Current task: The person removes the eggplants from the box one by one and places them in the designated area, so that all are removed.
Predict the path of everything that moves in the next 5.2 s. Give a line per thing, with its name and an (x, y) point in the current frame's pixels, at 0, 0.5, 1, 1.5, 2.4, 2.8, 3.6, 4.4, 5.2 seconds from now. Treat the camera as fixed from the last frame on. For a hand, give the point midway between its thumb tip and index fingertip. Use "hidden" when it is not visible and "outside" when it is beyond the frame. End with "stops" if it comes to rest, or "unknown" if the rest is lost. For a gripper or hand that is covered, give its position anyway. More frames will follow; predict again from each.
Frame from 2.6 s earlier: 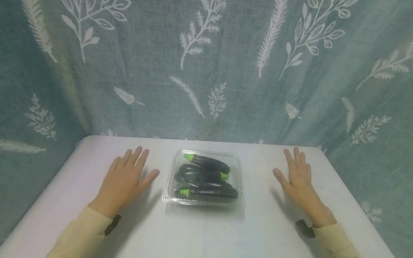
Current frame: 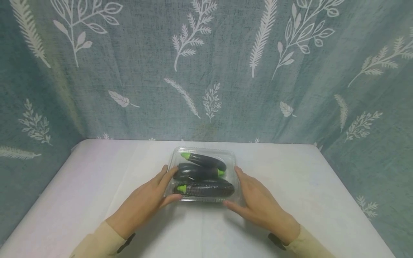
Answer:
clear plastic box lid: (203, 174) (203, 173) (204, 172) (202, 173) (204, 174) (206, 159) (206, 137) (207, 127) (206, 127)
left hand: (174, 181) (174, 182) (177, 179) (173, 182) (170, 180) (166, 167) (168, 145) (170, 138) (162, 140)
right hand: (225, 183) (224, 183) (225, 182) (223, 187) (230, 184) (240, 170) (234, 146) (231, 143) (234, 145)

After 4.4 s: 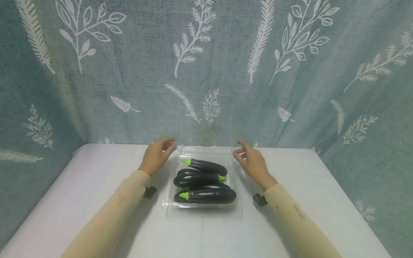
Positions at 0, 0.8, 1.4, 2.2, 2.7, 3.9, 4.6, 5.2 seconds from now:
dark eggplant with green stem: (207, 196) (207, 196) (207, 196) (207, 196) (207, 194) (208, 186) (231, 168) (254, 160)
left hand: (171, 142) (162, 144) (155, 161) (173, 186) stops
right hand: (230, 147) (233, 149) (255, 149) (225, 170) (208, 191) (211, 186) (236, 169) (256, 162)

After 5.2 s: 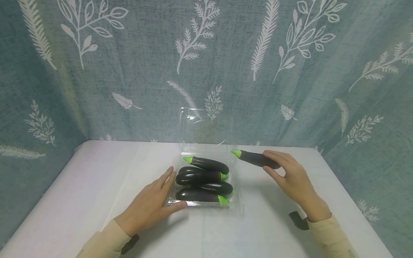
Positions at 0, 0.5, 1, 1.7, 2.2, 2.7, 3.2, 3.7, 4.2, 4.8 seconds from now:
dark eggplant with green stem: (257, 159) (267, 158) (268, 161) (265, 167) stops
right hand: (259, 161) (268, 159) (267, 162) (265, 166) (264, 166) (259, 161) (245, 151) (217, 158) (198, 171) (194, 177)

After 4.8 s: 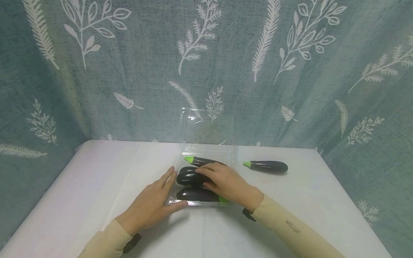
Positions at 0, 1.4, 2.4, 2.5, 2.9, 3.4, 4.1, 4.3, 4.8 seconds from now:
dark eggplant with green stem: (201, 177) (206, 173) (259, 154) (265, 158) (269, 167) (270, 175) stops
right hand: (195, 177) (204, 172) (254, 157) (260, 160) (264, 168) (265, 174) stops

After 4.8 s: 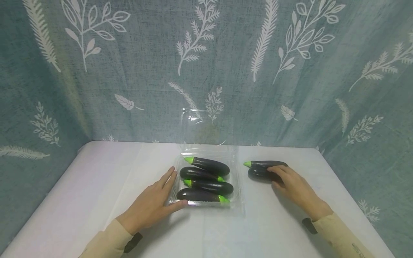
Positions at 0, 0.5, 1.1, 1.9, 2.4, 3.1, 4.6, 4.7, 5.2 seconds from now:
dark eggplant with green stem: (208, 166) (208, 166) (208, 166) (208, 166) (208, 166) (208, 165) (209, 161) (211, 159) (227, 152)
right hand: (265, 176) (262, 173) (251, 161) (215, 163) (210, 164) (207, 165) (210, 161) (212, 160) (228, 154)

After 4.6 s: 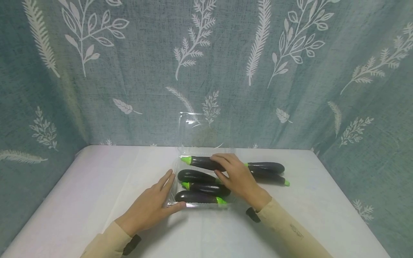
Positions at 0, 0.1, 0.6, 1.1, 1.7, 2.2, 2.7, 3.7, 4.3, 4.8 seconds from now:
dark eggplant with green stem: (206, 163) (209, 161) (224, 153) (248, 158) (267, 172) (270, 184) (272, 187) stops
right hand: (208, 163) (210, 162) (225, 156) (248, 162) (266, 176) (270, 184) (271, 185) (266, 179) (247, 163) (225, 155)

